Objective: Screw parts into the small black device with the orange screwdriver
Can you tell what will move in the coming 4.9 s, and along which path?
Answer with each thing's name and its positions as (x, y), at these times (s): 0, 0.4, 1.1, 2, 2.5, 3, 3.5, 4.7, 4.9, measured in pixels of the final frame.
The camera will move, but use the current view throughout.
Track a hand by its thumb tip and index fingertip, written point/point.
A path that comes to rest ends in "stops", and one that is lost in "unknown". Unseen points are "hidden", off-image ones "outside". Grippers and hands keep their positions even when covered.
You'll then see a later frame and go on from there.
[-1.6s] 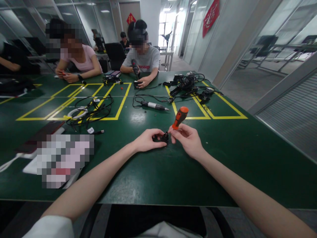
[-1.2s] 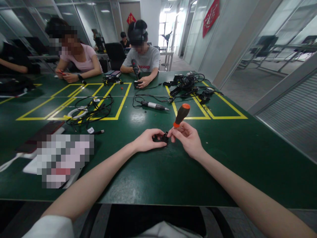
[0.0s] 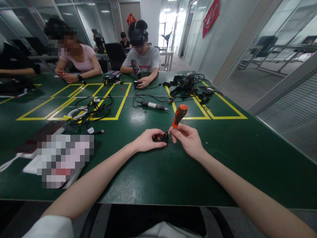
left hand: (167, 145)/(166, 139) (167, 145)/(166, 139) (167, 145)/(166, 139) (167, 146)/(166, 139) (164, 143)/(167, 133) (162, 140)/(165, 136) stops

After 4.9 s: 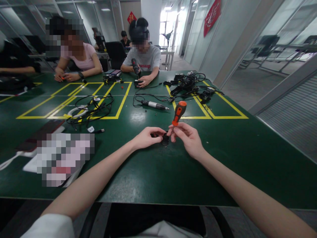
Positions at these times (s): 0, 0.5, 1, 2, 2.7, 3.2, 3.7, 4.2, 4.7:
left hand: (162, 139)/(168, 136) (162, 140)/(167, 136) (166, 143)/(168, 137) stops
right hand: (173, 129)/(171, 132) (173, 128)/(171, 130) (174, 128)/(172, 132) (172, 129)/(172, 133) (173, 128)/(171, 133) (170, 131)/(172, 133) (173, 128)/(172, 131) (171, 129)/(173, 127) (172, 129)/(180, 103)

